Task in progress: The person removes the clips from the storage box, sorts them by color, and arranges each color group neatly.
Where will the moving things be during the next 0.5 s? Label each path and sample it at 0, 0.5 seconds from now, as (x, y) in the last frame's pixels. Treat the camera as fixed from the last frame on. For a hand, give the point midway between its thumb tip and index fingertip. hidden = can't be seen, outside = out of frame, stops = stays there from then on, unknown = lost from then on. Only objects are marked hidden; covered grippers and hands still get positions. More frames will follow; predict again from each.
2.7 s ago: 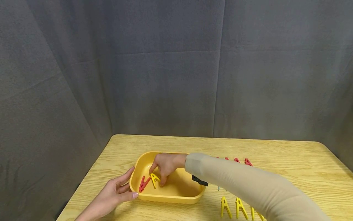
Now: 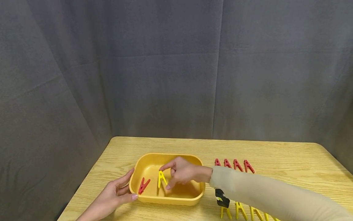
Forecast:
yellow clip: (162, 178) (177, 177)
right hand: (164, 176) (179, 175)

